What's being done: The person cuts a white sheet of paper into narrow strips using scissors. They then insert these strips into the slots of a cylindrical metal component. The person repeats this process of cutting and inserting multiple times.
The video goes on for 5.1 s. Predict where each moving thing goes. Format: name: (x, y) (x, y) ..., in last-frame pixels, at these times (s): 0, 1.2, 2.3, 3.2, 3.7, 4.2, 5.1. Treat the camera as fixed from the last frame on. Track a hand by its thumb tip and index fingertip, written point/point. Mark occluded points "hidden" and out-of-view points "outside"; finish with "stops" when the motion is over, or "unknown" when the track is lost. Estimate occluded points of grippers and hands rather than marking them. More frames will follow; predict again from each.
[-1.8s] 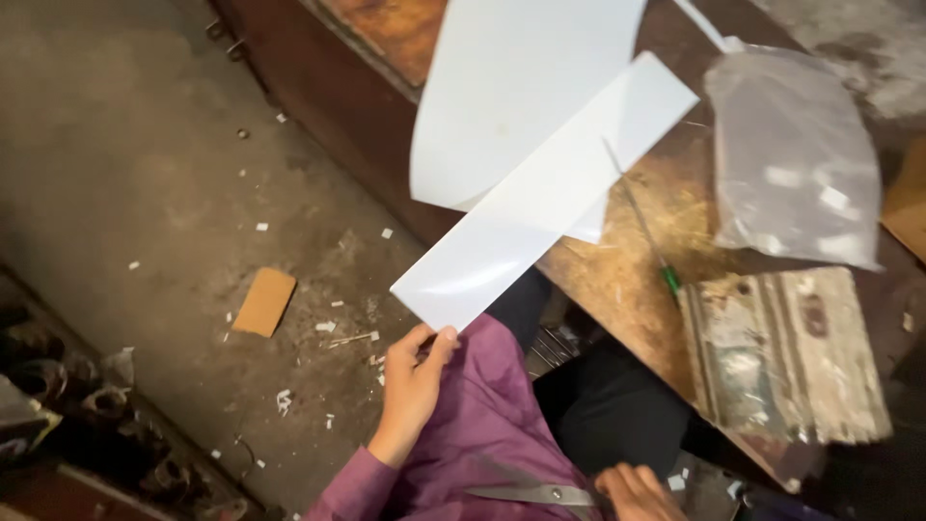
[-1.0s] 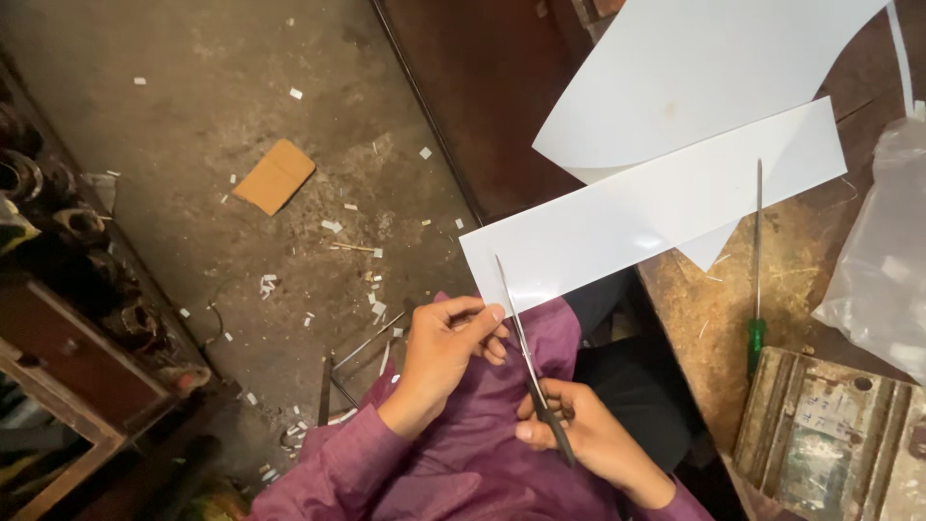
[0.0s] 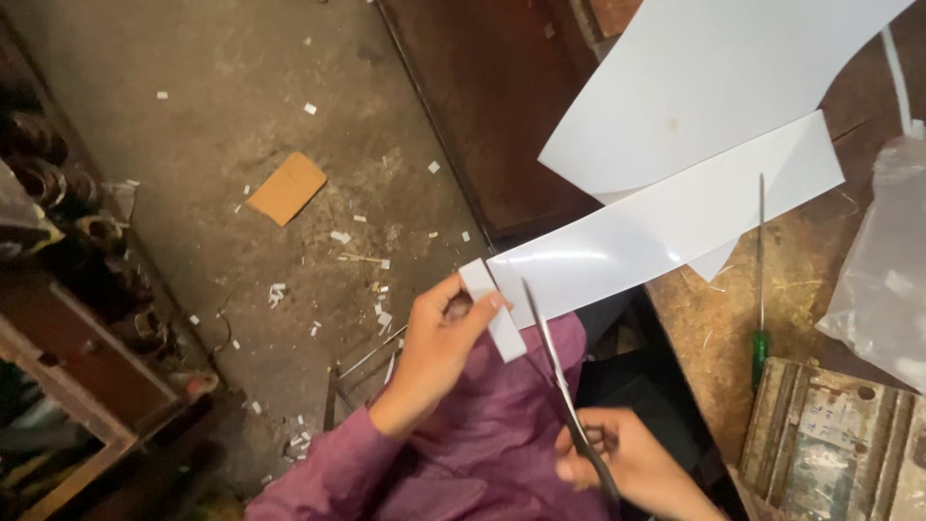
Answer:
black-handled scissors: (561, 385) (750, 425) (674, 477) (699, 438) (698, 420) (654, 475) (585, 497)
narrow white paper strip: (493, 310) (657, 419) (678, 404) (669, 397) (679, 448) (665, 410) (691, 403)
left hand: (495, 298)/(504, 289) (604, 413)/(602, 404) (696, 417)/(689, 407) (680, 367)/(681, 343) (686, 427)/(691, 392) (678, 421)/(676, 404) (678, 393)/(696, 382)
right hand: (556, 476)/(558, 452) (711, 456)/(739, 443) outside (641, 459)/(667, 439) (657, 454)/(679, 446) outside outside/(655, 506)

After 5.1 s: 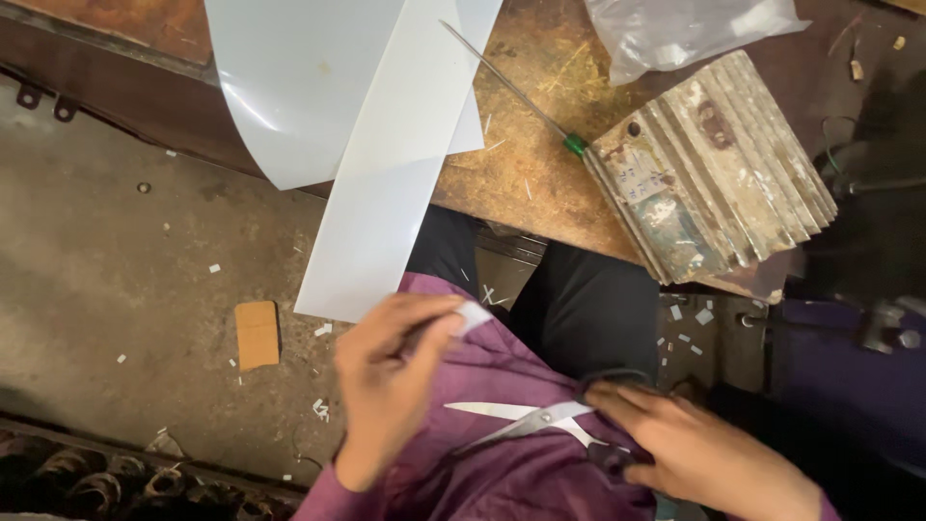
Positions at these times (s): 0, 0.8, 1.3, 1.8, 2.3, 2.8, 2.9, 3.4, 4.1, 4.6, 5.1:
black-handled scissors: (546, 417) (528, 427) stops
ribbed cylindrical metal motor housing: (709, 168) (709, 168) (709, 168) (709, 168) (709, 168) (755, 174) (784, 181) (667, 147) (642, 151) (627, 150) (675, 192)
narrow white paper strip: (466, 318) (613, 346) (634, 357) (671, 365) (715, 291) (716, 265) (721, 269) (709, 261) (678, 241) (671, 238) hidden
left hand: (451, 320)/(452, 300) (555, 345)/(550, 328) (590, 341)/(589, 317) (627, 351)/(633, 351) (680, 314)/(730, 294) (685, 299)/(743, 238) (711, 298)/(747, 224) (693, 110)/(649, 87) (701, 151)/(638, 79) (668, 140)/(632, 92) (621, 166)/(597, 106)
right hand: (610, 462)/(577, 388) (674, 363)/(677, 362) (689, 385)/(692, 384) (667, 386)/(698, 349) (695, 284)/(719, 271) (706, 251)/(721, 242) (706, 260)/(732, 248) (691, 254)/(710, 248) (669, 259)/(684, 251) (662, 251)/(678, 250) (688, 284)/(703, 266)

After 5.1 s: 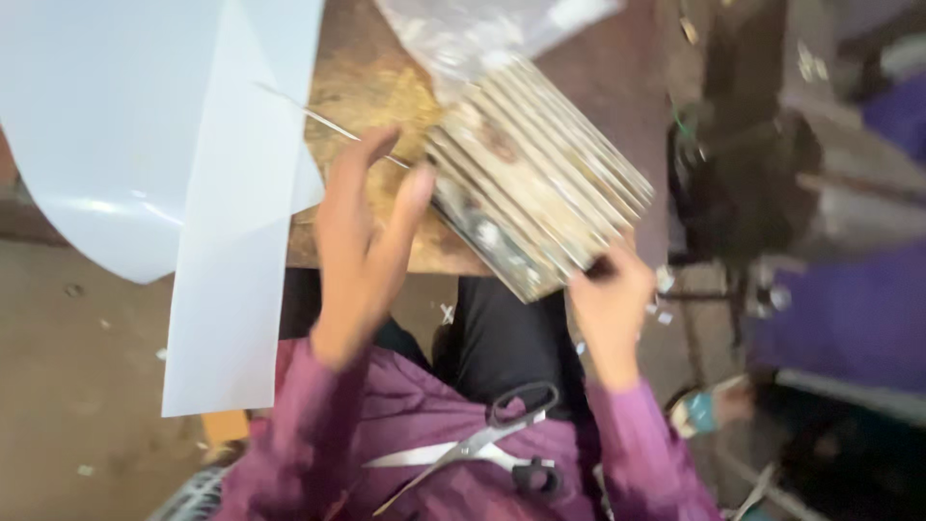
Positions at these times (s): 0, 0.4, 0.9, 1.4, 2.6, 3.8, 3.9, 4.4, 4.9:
black-handled scissors: (467, 449) (497, 454) (374, 484) (327, 480) (346, 332) (421, 433) (434, 431) (484, 346) (472, 328)
long rectangular white sheet: (243, 188) (243, 188) (223, 295) (219, 314) (227, 259) stops
ribbed cylindrical metal motor housing: (538, 177) (497, 226) stops
narrow white paper strip: hidden hidden hidden hidden (303, 449) (351, 391) (352, 397) (367, 404) (370, 386)
left hand: (421, 178)/(391, 130) (260, 443)/(248, 445) (230, 483)/(250, 469) (218, 503)/(239, 485) (272, 474)/(272, 457) (356, 386)/(360, 381) (359, 389)/(362, 384) (323, 388)/(325, 360) (376, 385)/(385, 370)
right hand: (575, 258)/(583, 238) (555, 427)/(544, 410) outside/(426, 515) outside/(379, 508) (338, 429)/(337, 398) outside/(441, 514) outside/(457, 503) (413, 427)/(424, 391) (418, 426)/(433, 400)

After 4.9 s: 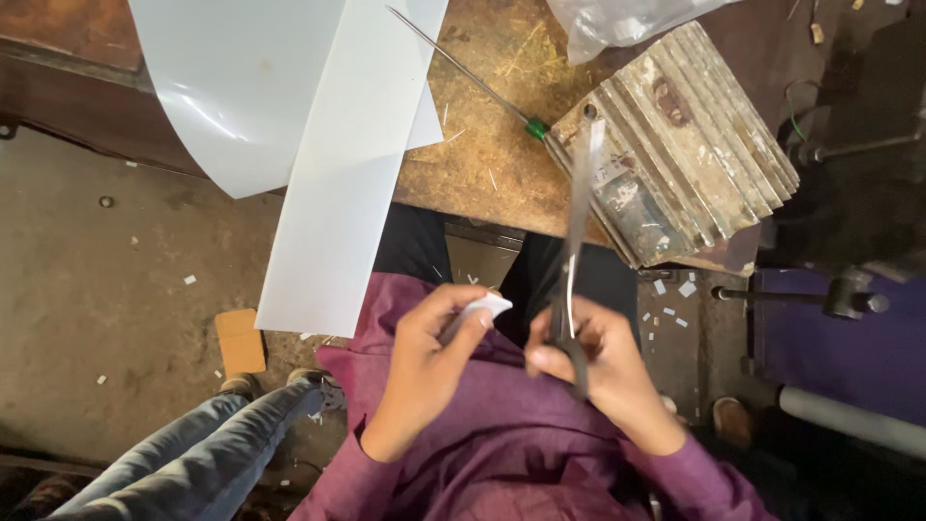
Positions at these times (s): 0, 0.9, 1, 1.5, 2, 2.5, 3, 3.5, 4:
black-handled scissors: (570, 275) (547, 398) (541, 432) (511, 447) stops
ribbed cylindrical metal motor housing: (671, 145) (671, 145) (671, 145) (671, 145) (671, 145) (671, 145) (676, 168) (680, 167) (600, 150)
narrow white paper strip: (479, 311) (410, 284) (425, 283) (586, 358) (645, 366) (643, 382) (689, 276) (679, 267) (672, 260)
left hand: (488, 311)/(494, 299) (429, 291)/(428, 279) (430, 293)/(429, 275) (558, 365)/(546, 334) (591, 345)/(589, 339) (621, 363)/(622, 360) (799, 255)/(801, 185) (762, 252)/(754, 182) (664, 171)/(602, 95)
right hand: (527, 359)/(533, 337) (577, 475)/(575, 413) (603, 473)/(588, 394) (655, 378)/(646, 356) (687, 388)/(698, 360) (651, 395)/(663, 377) (675, 269)/(687, 262) (668, 258)/(682, 246) (667, 252)/(682, 233)

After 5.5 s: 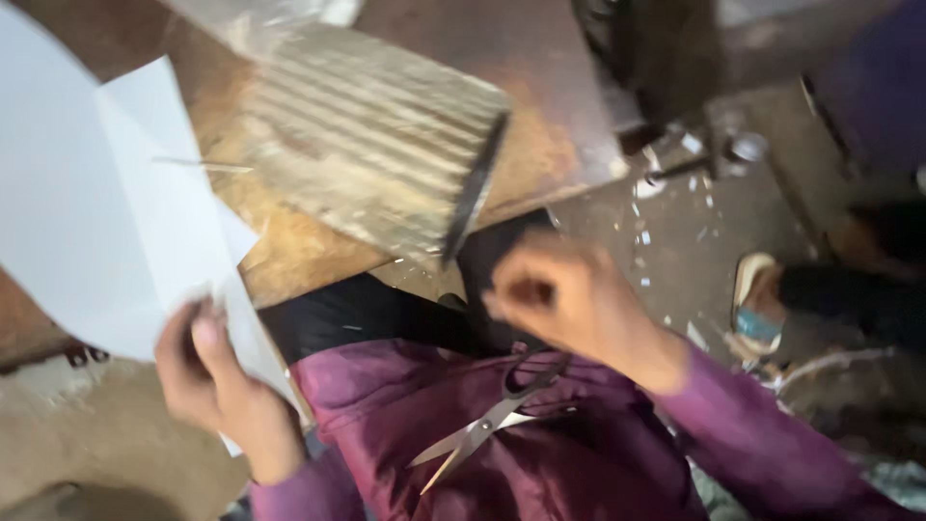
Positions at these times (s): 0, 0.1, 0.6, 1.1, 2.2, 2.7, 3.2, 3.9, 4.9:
black-handled scissors: (486, 427) (489, 419) (527, 377) (410, 397) (377, 412) (279, 342) (387, 319) (437, 345) (457, 356)
long rectangular white sheet: (181, 260) (181, 260) (189, 261) (216, 301) (266, 277) (240, 265) stops
narrow white paper strip: hidden hidden hidden hidden (277, 478) (246, 475) (262, 380) (246, 382) (298, 419)
left hand: (206, 328)/(201, 312) (201, 416)/(191, 419) (276, 420)/(280, 406) (271, 467)/(287, 449) (249, 484)/(266, 467) (242, 496)/(246, 478) (289, 405)/(302, 394) (269, 409)/(285, 395) (275, 411)/(293, 402)
right hand: (494, 303)/(505, 291) (530, 400)/(502, 361) (577, 382)/(530, 347) (420, 462)/(432, 446) (382, 474)/(389, 454) (292, 464)/(284, 424) (359, 437)/(376, 403) (440, 434)/(440, 415) (453, 442)/(459, 423)

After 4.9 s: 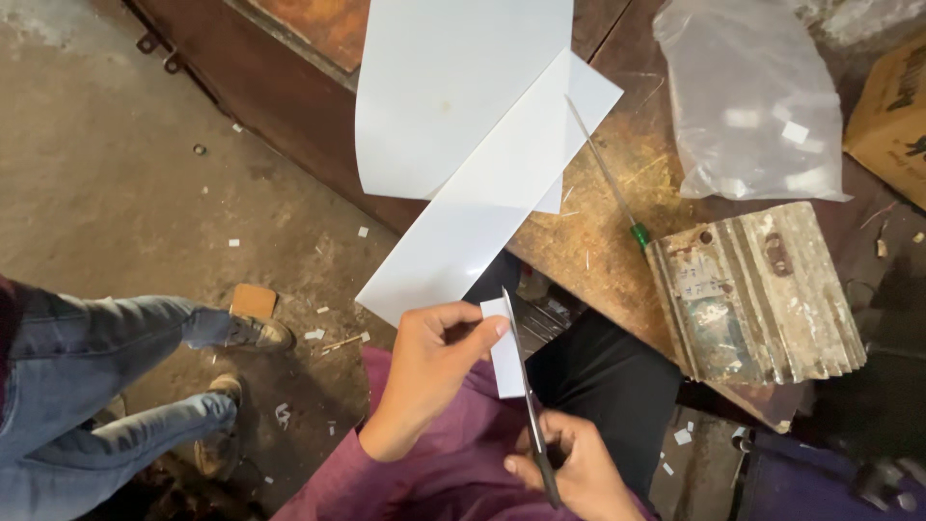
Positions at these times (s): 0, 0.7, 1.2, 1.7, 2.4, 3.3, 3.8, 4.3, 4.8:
black-handled scissors: (530, 401) (582, 297) (601, 301) (528, 401) (527, 396) (602, 351) (578, 338) (555, 413) (544, 407)
narrow white paper strip: (503, 347) (506, 363) (495, 353) (478, 329) (478, 339) (500, 353) (512, 356) (507, 342) (502, 346)
left hand: (502, 325)/(505, 330) (520, 376)/(524, 371) (486, 366)/(469, 321) (492, 335)/(481, 320) (497, 345)/(499, 332) (473, 314)/(476, 296) (524, 360)/(523, 350) (524, 346)/(526, 336) (525, 351)/(526, 339)
right hand: (512, 467)/(527, 458) (537, 365)/(547, 340) (538, 366)/(556, 342) (578, 500)/(511, 467) (545, 496)/(542, 475) (522, 402)/(548, 365) (528, 403)/(553, 379) (596, 510)/(544, 478) (559, 511)/(553, 488)

